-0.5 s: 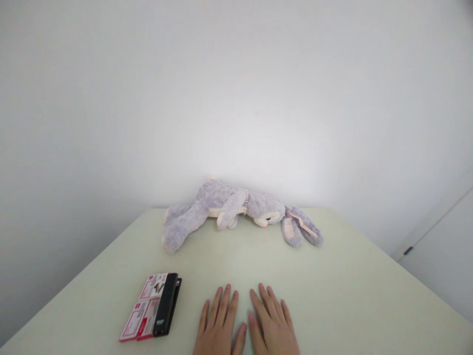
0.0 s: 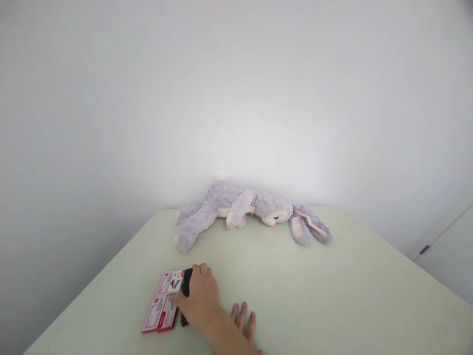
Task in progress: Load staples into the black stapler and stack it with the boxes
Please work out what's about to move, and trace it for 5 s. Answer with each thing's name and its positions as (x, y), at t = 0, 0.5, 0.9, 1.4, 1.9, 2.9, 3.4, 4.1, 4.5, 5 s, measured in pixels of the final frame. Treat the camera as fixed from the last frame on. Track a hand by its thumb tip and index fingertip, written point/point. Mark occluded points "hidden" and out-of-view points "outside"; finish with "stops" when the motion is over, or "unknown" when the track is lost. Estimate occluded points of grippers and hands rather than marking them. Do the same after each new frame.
black stapler: (186, 294) (252, 285) (261, 281) stops
red and white staple box: (169, 312) (169, 312) (169, 312) (214, 317) (263, 323) (255, 324) (255, 325) (253, 326) (254, 326) (270, 318)
right hand: (185, 292)/(192, 270) (255, 294)/(245, 280) (282, 259)/(275, 255) (310, 308)/(304, 305) (267, 312)/(272, 327) (268, 321)/(264, 323) (264, 322)/(260, 325) (262, 323)/(256, 323) (260, 321)/(256, 322) (288, 320)/(280, 307)

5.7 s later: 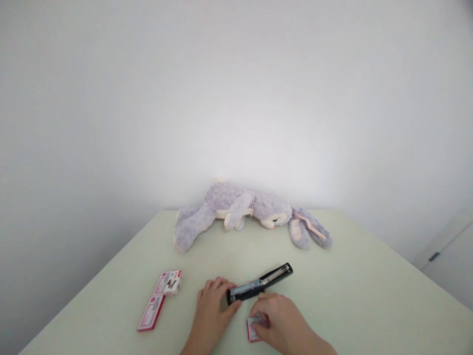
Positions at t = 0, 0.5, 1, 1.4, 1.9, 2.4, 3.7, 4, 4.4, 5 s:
black stapler: (259, 285) (253, 307) (265, 303) (255, 306) (247, 304) (278, 299) (256, 307) stops
red and white staple box: (254, 330) (254, 330) (254, 330) (254, 330) (254, 330) (231, 319) (241, 327) stops
long pink-bordered box: (151, 312) (151, 312) (151, 312) (151, 312) (151, 312) (151, 312) (205, 330) (244, 318) (245, 320) (244, 328)
pink-bordered box: (161, 283) (161, 283) (161, 283) (161, 283) (161, 283) (161, 283) (161, 283) (161, 283) (161, 283) (204, 312)
silver strip of staples: (256, 319) (246, 307) (248, 307) (248, 307) hidden hidden hidden hidden hidden hidden
left hand: (237, 302)/(237, 288) (242, 324)/(243, 307) (242, 324)/(242, 308) (242, 325)/(243, 307) (229, 319)/(237, 303) (228, 346)/(247, 303) (216, 343)/(211, 319) (250, 350)/(244, 303) (253, 354)/(254, 301) (201, 326)/(202, 294)
right hand: (259, 329)/(255, 327) (249, 313)/(246, 312) (272, 323)/(284, 340) (264, 298)/(268, 295) (253, 313)/(251, 306) (271, 293)/(270, 285) (255, 304)/(253, 294) stops

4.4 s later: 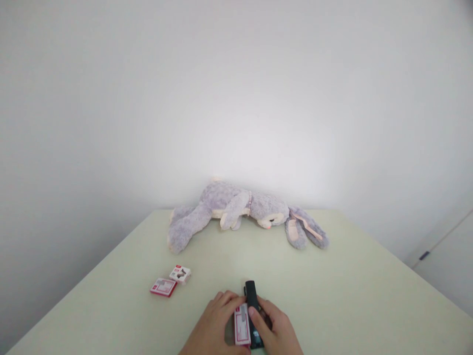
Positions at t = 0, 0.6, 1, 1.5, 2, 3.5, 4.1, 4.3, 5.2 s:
black stapler: (253, 312) (252, 311) (252, 311) (254, 312) (253, 310) (336, 299) stops
long pink-bordered box: (242, 324) (323, 315) stops
pink-bordered box: (163, 287) (198, 317) (241, 323) (327, 303) stops
small white box with black picture: (180, 273) (180, 273) (180, 273) (183, 275) (239, 288) (312, 278) stops
left hand: outside/(251, 304) (196, 331)/(198, 296) (243, 353)/(252, 302) (179, 267)/(176, 272) (234, 284)/(236, 282) (225, 319)/(224, 293) (253, 325)/(245, 353) (247, 319)/(247, 344) (245, 318)/(246, 345)
right hand: (252, 309)/(247, 302) (252, 308)/(248, 299) (252, 307)/(247, 299) (244, 354)/(259, 299) (248, 343)/(254, 299) (272, 338)/outside (234, 323)/(231, 290) (233, 322)/(228, 295) (234, 322)/(228, 299)

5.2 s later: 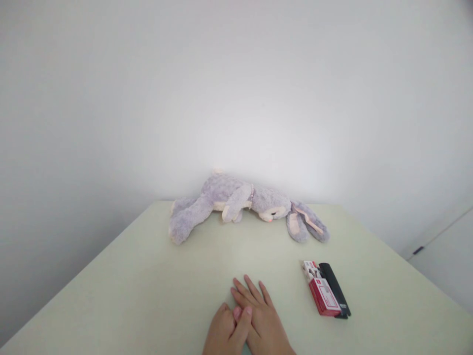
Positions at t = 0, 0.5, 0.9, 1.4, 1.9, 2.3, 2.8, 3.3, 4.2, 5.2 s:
black stapler: (335, 290) (335, 290) (335, 290) (335, 290) (335, 290) (335, 290) (335, 290) (335, 290) (335, 290) (245, 303)
pink-bordered box: (326, 294) (326, 294) (326, 294) (326, 294) (326, 294) (326, 294) (326, 294) (326, 294) (326, 294) (220, 313)
small white box with black picture: (312, 269) (312, 269) (312, 269) (312, 269) (312, 269) (312, 269) (312, 269) (312, 269) (312, 269) (222, 285)
left hand: (247, 308)/(247, 332) (251, 313)/(251, 335) (244, 304)/(246, 333) (253, 314)/(253, 346) (243, 306)/(246, 313) (234, 307)/(231, 282) (233, 307)/(230, 282) (233, 306)/(231, 282) (290, 298)/(287, 282) (223, 306)/(216, 287)
right hand: (235, 311)/(229, 289) (239, 305)/(229, 290) (243, 301)/(233, 288) (241, 304)/(231, 291) (246, 303)/(238, 289) (248, 314)/(246, 285) (249, 314)/(246, 285) (251, 315)/(247, 286) (339, 285)/(334, 268) (245, 304)/(246, 290)

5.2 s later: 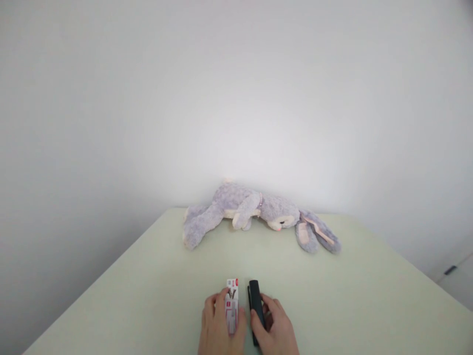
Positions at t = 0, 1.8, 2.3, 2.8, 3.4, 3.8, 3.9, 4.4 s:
black stapler: (256, 309) (261, 306) (268, 306) (270, 306) (269, 306) (274, 304) (274, 306) (281, 311)
red and white staple box: hidden hidden (256, 335) (256, 338) (254, 340) (244, 340) stops
pink-bordered box: (231, 316) (205, 281) stops
small white box with black picture: (233, 289) (235, 274) stops
right hand: (256, 309)/(256, 296) (268, 315)/(261, 295) (297, 286)/(289, 294) (264, 330)/(272, 347) (258, 308)/(255, 318) (251, 303)/(248, 315) (253, 303)/(250, 316) (240, 310)/(241, 313)

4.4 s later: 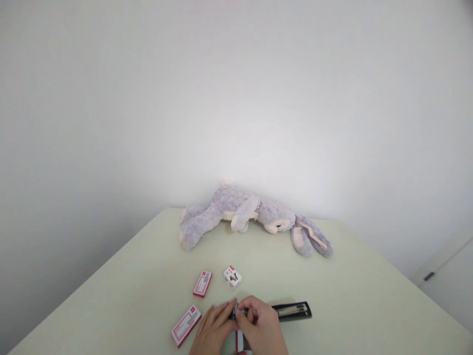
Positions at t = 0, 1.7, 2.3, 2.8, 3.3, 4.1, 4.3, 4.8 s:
black stapler: (278, 313) (272, 313) (249, 306) (254, 304) (254, 271) (211, 310) (189, 298) (187, 295)
red and white staple box: (242, 342) hidden hidden (198, 332) (225, 325) (196, 317) (173, 306) (169, 309)
long pink-bordered box: (186, 324) (186, 324) (186, 324) (190, 319) hidden hidden hidden (157, 309)
pink-bordered box: (202, 283) (202, 283) (202, 283) (202, 283) (218, 291) (192, 286) (173, 278) (169, 280)
small white box with black picture: (232, 276) (232, 276) (232, 276) (232, 276) (232, 276) (203, 290) (181, 282) (179, 280)
right hand: (239, 310)/(239, 314) (291, 316)/(286, 306) (255, 316)/(257, 310) (260, 315)/(262, 310) (257, 277)/(259, 279) (210, 309)/(208, 314) (187, 301)/(187, 298) (267, 316)/(267, 290)

